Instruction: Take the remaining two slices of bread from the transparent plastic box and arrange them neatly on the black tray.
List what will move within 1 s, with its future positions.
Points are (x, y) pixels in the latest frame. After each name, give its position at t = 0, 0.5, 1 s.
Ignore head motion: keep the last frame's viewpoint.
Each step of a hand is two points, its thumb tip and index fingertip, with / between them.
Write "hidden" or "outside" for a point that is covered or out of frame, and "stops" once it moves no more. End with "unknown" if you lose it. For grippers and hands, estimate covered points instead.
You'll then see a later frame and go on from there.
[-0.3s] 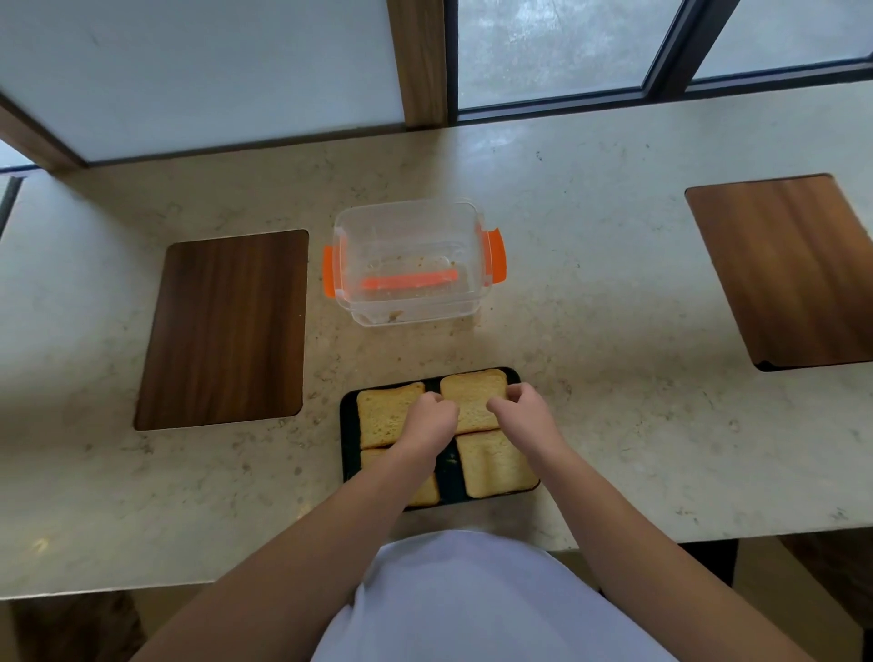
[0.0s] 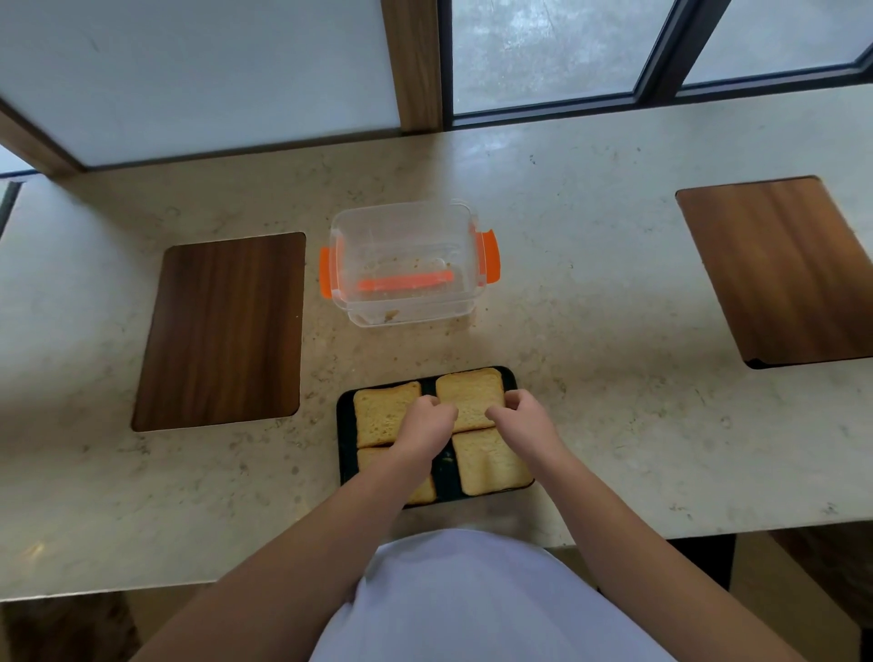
left hand: (451, 410)/(436, 399) (466, 464)/(457, 456) (461, 465)/(457, 461)
right hand: (490, 409)/(504, 393) (499, 452)/(522, 432) (490, 449)/(513, 432)

